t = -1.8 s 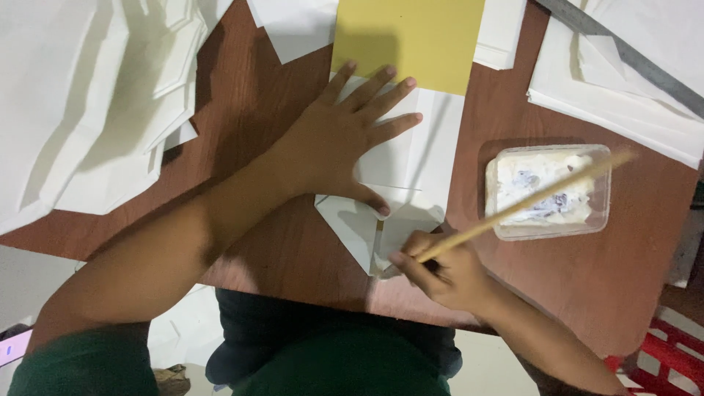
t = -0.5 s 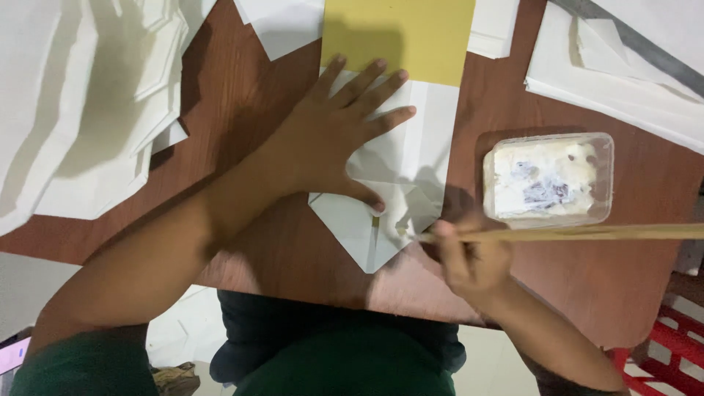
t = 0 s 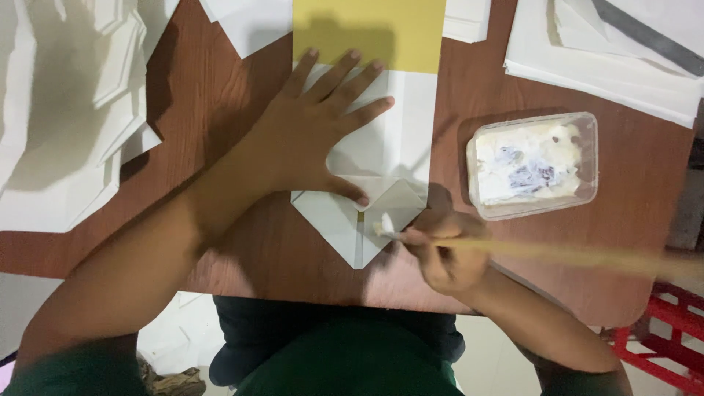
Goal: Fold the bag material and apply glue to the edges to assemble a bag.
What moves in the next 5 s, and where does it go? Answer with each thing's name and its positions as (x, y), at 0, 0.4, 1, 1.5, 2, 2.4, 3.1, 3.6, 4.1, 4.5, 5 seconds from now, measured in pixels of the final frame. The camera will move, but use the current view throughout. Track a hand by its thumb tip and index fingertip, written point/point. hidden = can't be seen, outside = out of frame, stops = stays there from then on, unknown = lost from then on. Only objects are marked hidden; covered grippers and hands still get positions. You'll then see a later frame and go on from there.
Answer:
wooden glue brush: (539, 250) (504, 249) (460, 164) (425, 186) (447, 176) (474, 311) (497, 301) (512, 249) (555, 219) (585, 277) (687, 222)
yellow cardboard template: (367, 40) (368, 43) (367, 40) (370, 41) (368, 38) (368, 40) (371, 36) (372, 35) (370, 0) outside outside
left hand: (366, 211)/(389, 100) (367, 210)/(390, 100) (366, 211)/(391, 100) (368, 208)/(391, 100) (369, 209)/(392, 99) (368, 210)/(390, 99) (367, 209)/(390, 99) (370, 210)/(391, 99) (370, 210)/(394, 97) (426, 244)/(448, 191) (497, 207)/(514, 209)
right hand: (411, 233)/(421, 236) (371, 241)/(401, 261) (379, 242)/(396, 258) (365, 248)/(379, 263) (367, 246)/(378, 256) (362, 266)/(393, 270) (368, 248)/(388, 251) (394, 247)/(412, 258) (398, 243)/(418, 249) (456, 211)/(460, 204) (680, 230)/(670, 194)

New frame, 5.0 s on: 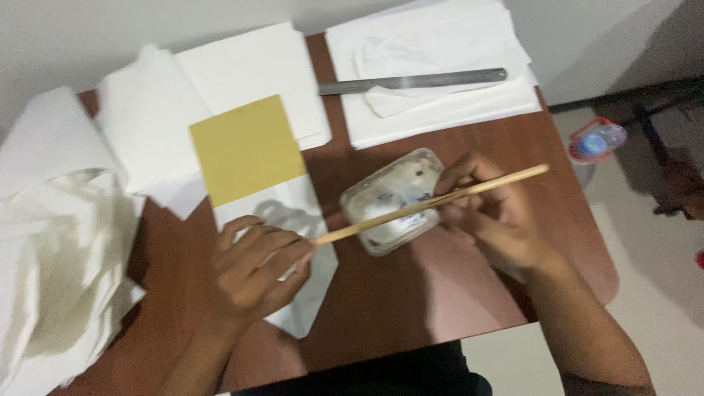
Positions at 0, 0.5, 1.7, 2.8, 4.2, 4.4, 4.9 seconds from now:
wooden glue brush: (418, 207) (405, 212) (396, 207) (409, 209) stops
white paper bag: (279, 251) (279, 251) (282, 259) (273, 265) (280, 261) stops
yellow cardboard template: (249, 152) (249, 152) (249, 153) (233, 171) (249, 165) stops
left hand: (314, 248)/(316, 246) (330, 192)/(340, 195) (253, 301)/(265, 284) (271, 352)/(267, 308) (256, 329)/(269, 301) (254, 339)/(271, 301) (263, 331)/(275, 305)
right hand: (446, 209)/(434, 187) (473, 200)/(482, 201) (469, 207)/(477, 219) (273, 340)/(280, 330) (293, 305)/(302, 305) (291, 304)/(301, 296) (300, 316)/(289, 292)

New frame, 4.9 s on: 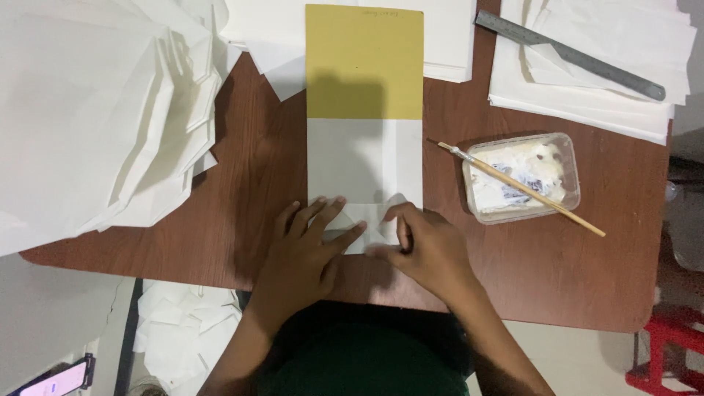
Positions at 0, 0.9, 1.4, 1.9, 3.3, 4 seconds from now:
white paper bag: (365, 187) (369, 191) (368, 213) (362, 267) (388, 330) (484, 225)
yellow cardboard template: (365, 67) (368, 72) (363, 92) (356, 140) hidden (283, 225)
left hand: (339, 251)/(363, 231) (348, 261)/(347, 246) (359, 315)/(347, 269) (329, 323)/(332, 324) unknown
right hand: (385, 251)/(387, 225) (381, 257)/(381, 256) (406, 284)/(404, 280) (465, 327)/(432, 336) (451, 343)/(449, 335) (473, 299)/(477, 323)

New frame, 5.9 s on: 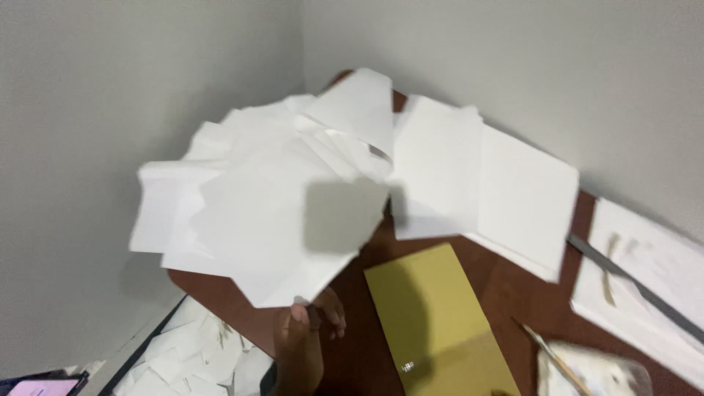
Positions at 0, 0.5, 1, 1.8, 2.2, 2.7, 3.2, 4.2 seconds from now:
white paper bag: (292, 225) (271, 221) stops
yellow cardboard template: hidden (448, 358) (462, 365) stops
white paper sheet: (437, 168) (437, 168) (446, 159) (469, 167) (485, 166) (502, 185) (479, 178) (478, 186)
left hand: (297, 302)/(334, 326) (424, 304)/(416, 315) (430, 239)/(433, 202) (441, 225)/(465, 223) (494, 247)/(506, 257) (525, 240)/(553, 234) (407, 221)/(425, 188) (491, 218)/(509, 221)

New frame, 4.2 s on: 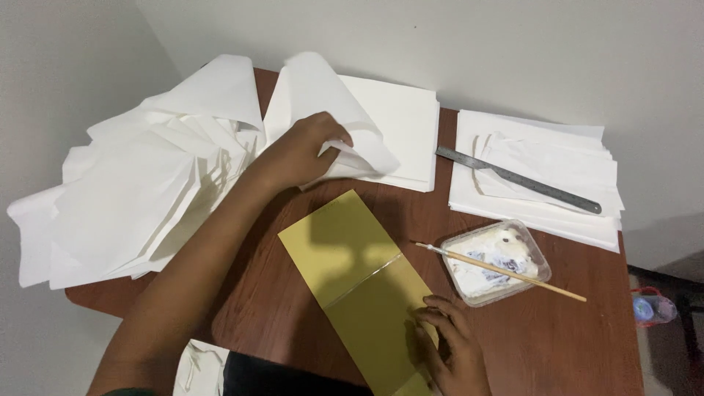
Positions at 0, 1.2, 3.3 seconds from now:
white paper sheet: (324, 126) (246, 338) (297, 293)
left hand: (332, 148)/(351, 147) (357, 360)/(367, 318) (332, 318)/(345, 297)
right hand: (423, 333)/(415, 316) (438, 348)/(430, 334) unknown

